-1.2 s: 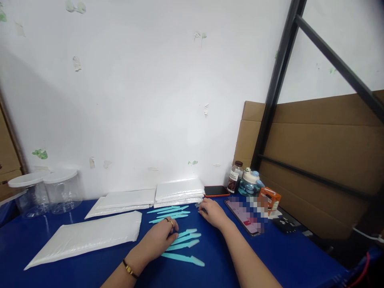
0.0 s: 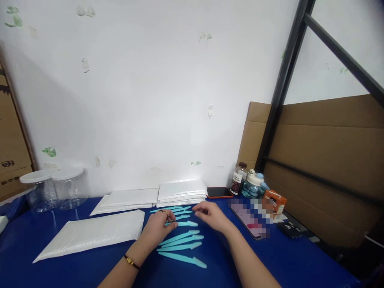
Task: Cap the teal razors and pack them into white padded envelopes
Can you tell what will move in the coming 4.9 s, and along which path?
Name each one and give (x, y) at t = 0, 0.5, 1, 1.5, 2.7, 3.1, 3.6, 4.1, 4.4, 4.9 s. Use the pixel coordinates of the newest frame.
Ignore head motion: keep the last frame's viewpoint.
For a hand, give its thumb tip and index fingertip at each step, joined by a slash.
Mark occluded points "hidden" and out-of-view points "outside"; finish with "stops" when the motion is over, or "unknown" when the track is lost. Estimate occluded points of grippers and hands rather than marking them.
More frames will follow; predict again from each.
teal razor: (181, 217) (178, 220) (179, 221) (179, 227) stops
teal razor: hidden hidden hidden (179, 213) (181, 219) (181, 221) (181, 224) (181, 224) hidden hidden
teal razor: hidden hidden hidden hidden hidden hidden hidden hidden (174, 210) (181, 219)
clear razor cap: hidden (202, 207) (193, 218) hidden hidden hidden hidden hidden hidden hidden
left hand: (174, 223)/(173, 221) (167, 222)/(167, 223) (167, 221)/(167, 223) (169, 219)/(170, 216) (167, 220)/(167, 223) (169, 221)/(168, 223) (166, 221)/(166, 223) (165, 220)/(164, 223) (168, 223)/(168, 225) (168, 219)/(169, 216)
right hand: (199, 213)/(195, 212) (207, 213)/(205, 211) (197, 217)/(195, 220) (211, 211)/(208, 211) (199, 218)/(195, 217) (197, 218)/(191, 219) (199, 222)/(198, 220) (198, 220)/(197, 219) (194, 221)/(193, 222) (204, 211)/(202, 211)

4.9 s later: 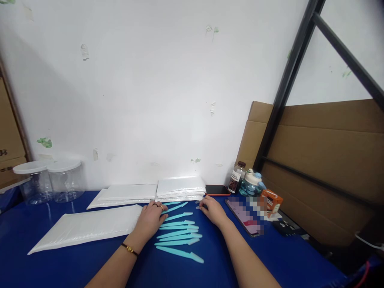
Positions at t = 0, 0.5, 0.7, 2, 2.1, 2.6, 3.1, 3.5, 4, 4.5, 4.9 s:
teal razor: (170, 204) (170, 204) (170, 204) (171, 211) (171, 212) (174, 211) (177, 212) (177, 216) hidden hidden hidden
bunch of teal razors: hidden hidden hidden hidden hidden hidden hidden (181, 233) (190, 225) (198, 203) (207, 204)
left hand: (166, 214)/(167, 212) (165, 217)/(165, 220) (164, 215)/(165, 220) (164, 214)/(166, 215) (163, 214)/(166, 214) (166, 213)/(168, 214) (169, 214)/(172, 215) (178, 227)/(177, 210) (182, 242)/(184, 228) (194, 214)/(194, 208) (145, 253)/(148, 199)
right hand: (202, 208)/(199, 208) (198, 209)/(196, 212) (198, 210)/(195, 212) (202, 207)/(197, 206) (202, 207)/(198, 207) (197, 203)/(193, 204) (190, 209)/(186, 210) (189, 212)/(185, 210) (198, 202)/(197, 200) (190, 211)/(185, 199) (201, 198)/(199, 199)

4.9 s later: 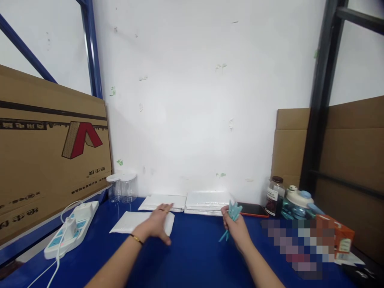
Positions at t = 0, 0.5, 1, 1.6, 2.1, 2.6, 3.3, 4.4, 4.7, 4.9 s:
white padded envelope: (142, 223) (145, 225) (175, 219) (179, 215) (176, 219) (178, 222) (189, 228) (159, 196) stops
bunch of teal razors: (232, 218) (233, 218) (243, 199) (193, 182) hidden hidden hidden hidden hidden hidden
left hand: (177, 251)/(180, 206) (153, 239)/(161, 213) (172, 206)/(190, 198) (175, 216)/(203, 215) (176, 210)/(202, 210) (181, 203)/(204, 214) (194, 204)/(194, 210) (172, 207)/(177, 202) (176, 210)/(180, 196) (182, 214)/(183, 196)
right hand: (225, 210)/(224, 212) (220, 213)/(219, 213) (237, 187)/(232, 193) (182, 186)/(181, 188) (197, 185)/(190, 186) (197, 204)/(193, 203) (205, 213)/(207, 210) (237, 206)/(236, 201) (232, 203)/(231, 199) (231, 198)/(229, 195)

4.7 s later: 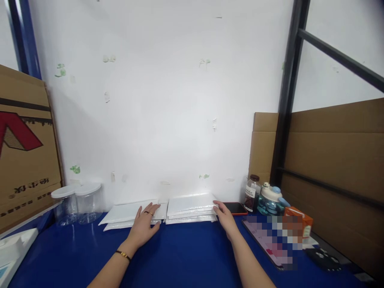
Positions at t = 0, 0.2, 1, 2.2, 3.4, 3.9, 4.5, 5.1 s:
white padded envelope: (191, 203) (192, 203) (188, 220) (142, 240) (107, 253) (99, 249) stops
left hand: (154, 224)/(159, 207) (161, 228)/(162, 206) (165, 229)/(181, 209) (127, 253)/(148, 228) (123, 254)/(127, 233) (125, 244)/(129, 228) (185, 229)/(185, 233) (178, 227)/(180, 225)
right hand: (216, 206)/(213, 202) (215, 202)/(212, 199) (212, 211)/(202, 211) (206, 225)/(207, 230) (207, 223)/(208, 233) (212, 231)/(209, 232) (205, 234)/(203, 233) (210, 230)/(208, 229)

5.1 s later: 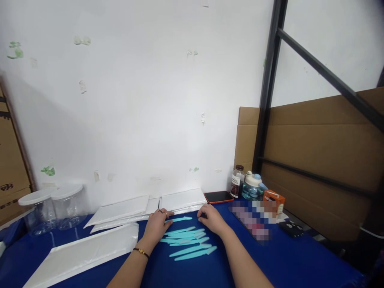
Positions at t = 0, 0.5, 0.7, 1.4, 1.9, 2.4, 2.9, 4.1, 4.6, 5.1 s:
teal razor: hidden hidden (184, 230) (185, 229) (180, 221) (181, 224) hidden hidden hidden hidden
teal razor: hidden hidden hidden hidden (185, 233) (183, 229) (179, 222) (181, 221) hidden hidden
teal razor: hidden hidden hidden hidden hidden hidden (186, 239) (186, 239) (184, 229) (181, 228)
left hand: (171, 219)/(173, 218) (177, 227)/(177, 226) (176, 224)/(177, 226) (179, 228)/(178, 229) (174, 217)/(174, 223) (180, 230)/(179, 229) (171, 219)/(172, 223) (173, 219)/(172, 223) (181, 230)/(180, 231) (174, 227)/(175, 222)
right hand: (201, 219)/(199, 218) (190, 225)/(190, 226) (190, 225)/(189, 225) (195, 231)/(194, 228) (198, 219)/(197, 221) (196, 231)/(194, 230) (201, 221)/(199, 221) (202, 222)/(201, 222) (196, 234)/(195, 231) (203, 240)/(203, 235)

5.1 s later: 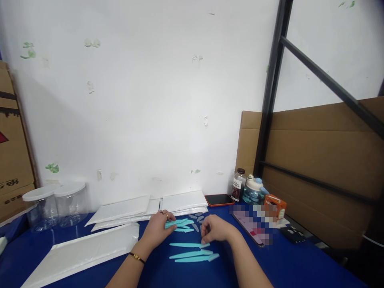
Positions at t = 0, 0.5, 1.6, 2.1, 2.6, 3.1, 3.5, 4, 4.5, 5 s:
teal razor: (190, 245) (183, 225) (181, 226) hidden hidden hidden hidden hidden hidden hidden
teal razor: (191, 254) (191, 254) (180, 231) (169, 233) hidden hidden hidden hidden hidden hidden
teal razor: (197, 258) (197, 258) (197, 258) (195, 250) (186, 249) (187, 250) (184, 252) outside outside (175, 279)
clear razor cap: hidden hidden hidden hidden hidden (198, 229) (202, 221) (202, 280) outside (203, 281)
left hand: (175, 228)/(176, 223) (175, 227)/(174, 229) (173, 227)/(172, 225) (189, 252)/(189, 251) (177, 251)/(175, 251) (177, 253)/(178, 252) (176, 253)/(175, 262) outside outside outside
right hand: (203, 242)/(203, 237) (203, 229)/(202, 229) (205, 224)/(205, 222) (204, 259)/(200, 252) (209, 225)/(207, 224) (202, 232)/(200, 232) (202, 222)/(201, 218) (211, 277)/(204, 268) outside/(194, 283) (209, 277)/(204, 275)

